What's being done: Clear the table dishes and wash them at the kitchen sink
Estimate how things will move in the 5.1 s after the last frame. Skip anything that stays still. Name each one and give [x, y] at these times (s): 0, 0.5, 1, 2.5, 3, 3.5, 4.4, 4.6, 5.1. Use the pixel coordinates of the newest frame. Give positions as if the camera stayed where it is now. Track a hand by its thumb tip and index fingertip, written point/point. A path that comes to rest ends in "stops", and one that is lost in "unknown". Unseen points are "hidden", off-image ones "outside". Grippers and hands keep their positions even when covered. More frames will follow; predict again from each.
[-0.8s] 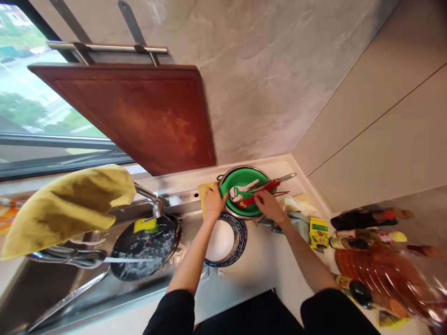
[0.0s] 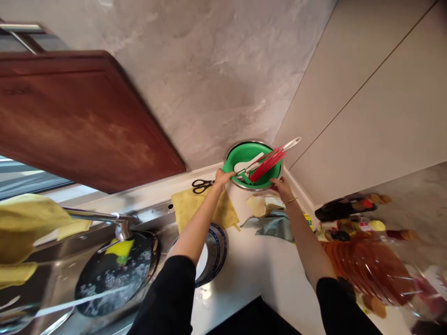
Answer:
green plastic colander: [251, 165] [265, 166] stops
steel basin with red outside: [253, 167] [265, 168] stops
pale yellow folded cloth: [264, 204] [264, 204] [284, 195] stops
grey-green cloth: [271, 224] [271, 224] [271, 224] [252, 227] [282, 232] [244, 212] [274, 239] [274, 241] [278, 240]
yellow seasoning packet: [307, 221] [307, 221] [307, 221] [302, 221] [320, 222] stops
left hand: [235, 174]/[233, 172] [244, 173]/[244, 174] [270, 201]/[263, 190] [264, 213]/[257, 219] [288, 227]/[286, 226] [235, 204]/[235, 199] [272, 268]/[268, 265] [261, 249]/[260, 232] [265, 268]/[260, 234]
right hand: [270, 179]/[275, 179] [284, 183]/[285, 182] [306, 188]/[304, 185] [313, 227]/[313, 225] [312, 227]/[321, 223] [272, 195]/[269, 192] [289, 224]/[290, 219] [283, 218]/[285, 214] [283, 219]/[286, 210]

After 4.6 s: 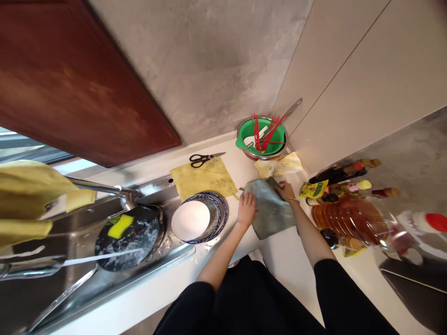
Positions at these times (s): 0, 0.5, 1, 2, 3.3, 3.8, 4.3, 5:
stack of white and blue-patterned bowls: [198, 219] [198, 219] [196, 221] [185, 226] stops
yellow and green sponge: [120, 226] [120, 226] [120, 226] [120, 226] [125, 231] [133, 235] [142, 238] [118, 253]
black long-handled spatula: hidden hidden hidden hidden [130, 251] [130, 250] [138, 253] [97, 297]
left hand: [258, 212]/[257, 198] [262, 227]/[257, 201] [193, 243]/[201, 234] [101, 267]/[107, 259] [120, 241]/[125, 236] unknown
right hand: [279, 187]/[281, 184] [279, 187]/[281, 180] [212, 221]/[210, 208] [127, 238]/[120, 228] [128, 249]/[128, 245] [124, 252]/[127, 252] [133, 251]/[136, 252] [90, 300]/[99, 294]

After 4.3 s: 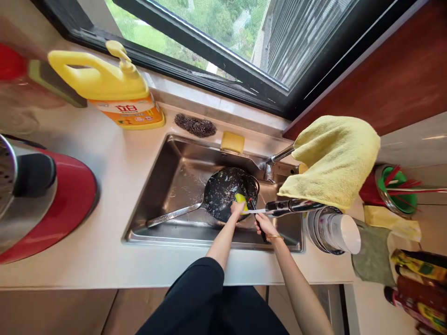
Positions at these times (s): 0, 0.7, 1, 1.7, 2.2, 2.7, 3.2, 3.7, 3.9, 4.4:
yellow and green sponge: [241, 202] [238, 207] [235, 198] [256, 215] [249, 208] [245, 199] [237, 195] [242, 193] [251, 210] [225, 199]
black long-handled spatula: [258, 220] [247, 244] [256, 247] [250, 217] [241, 201] [243, 208] [246, 215] [266, 238] [270, 246] [266, 234]
left hand: [245, 202]/[241, 203] [241, 213]/[242, 203] [235, 202]/[235, 191] [251, 217]/[255, 210] [252, 215]/[253, 202] [244, 204]/[244, 192] [238, 200]/[239, 188] [242, 200]/[241, 189] [252, 217]/[255, 209] [223, 195]/[225, 193]
right hand: [254, 215]/[254, 217] [246, 244]/[243, 240] [258, 254]/[253, 244] [249, 219]/[246, 224] [251, 202]/[241, 213] [253, 209]/[252, 219] [259, 217]/[257, 233] [272, 240]/[281, 260] [276, 248]/[288, 268] [266, 240]/[264, 244]

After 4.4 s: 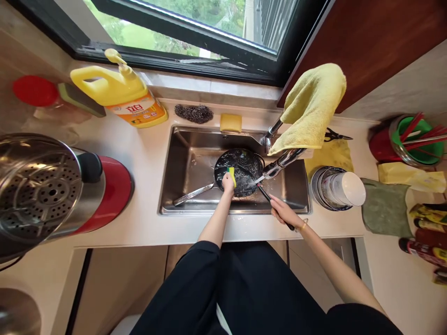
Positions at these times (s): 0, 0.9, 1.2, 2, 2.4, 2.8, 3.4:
yellow and green sponge: [232, 176] [255, 183] [252, 179] [249, 177] [256, 176] [252, 177] [238, 177]
black long-handled spatula: [269, 197] [262, 186] [257, 183] [260, 184] [269, 200] [271, 208] [271, 204]
left hand: [229, 172]/[231, 171] [257, 190]/[259, 185] [257, 184]/[258, 185] [253, 181]/[254, 178] [262, 181]/[263, 176] [251, 178]/[252, 174] [236, 172]/[238, 171]
right hand: [269, 201]/[268, 205] [261, 183]/[261, 188] [259, 178]/[258, 189] [264, 184]/[265, 192] [274, 202]/[270, 201] [279, 213]/[273, 211] [279, 209]/[272, 205]

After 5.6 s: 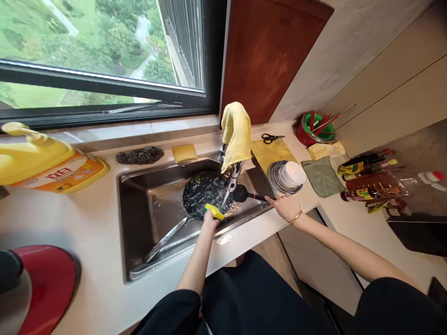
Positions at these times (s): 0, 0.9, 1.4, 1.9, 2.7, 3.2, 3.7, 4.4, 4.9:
yellow and green sponge: [214, 211] [285, 161] [282, 162] [231, 201] [225, 206] [223, 207] [223, 204] [222, 198] [230, 198]
black long-handled spatula: [257, 196] [347, 128] [352, 128] hidden hidden hidden hidden hidden hidden
small metal spoon: hidden hidden hidden hidden hidden hidden [211, 206] [217, 205] [220, 206]
left hand: [216, 207]/[220, 204] [283, 158]/[281, 153] [278, 161]/[280, 159] [228, 204]/[229, 201] [193, 211]/[190, 212] [212, 204]/[214, 202] [209, 202]/[209, 204] [213, 203]/[218, 206] [213, 203]/[215, 205]
right hand: [275, 204]/[267, 198] [349, 138]/[345, 135] [314, 134]/[308, 131] [231, 203]/[226, 196] [225, 210]/[225, 206] [224, 208]/[225, 203] unknown

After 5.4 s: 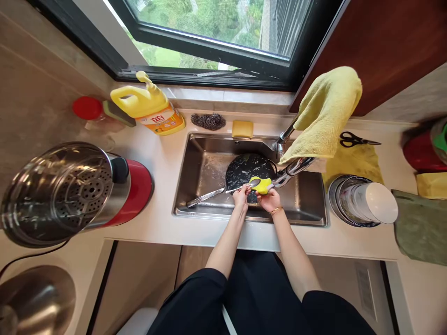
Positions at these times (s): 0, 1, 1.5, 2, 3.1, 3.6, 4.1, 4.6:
yellow and green sponge: [262, 185] [271, 189] [275, 190] [283, 187] [256, 188] [254, 190] [259, 184] [259, 191]
small metal spoon: [246, 185] [258, 192] [261, 192] [265, 192] [259, 184] [258, 188] [255, 187] [248, 201]
left hand: [246, 183]/[247, 186] [258, 188]/[258, 191] [259, 188]/[258, 191] [261, 194]/[262, 199] [253, 196]/[256, 205] [251, 198]/[253, 208] [252, 199]/[252, 208] [249, 206]/[242, 214]

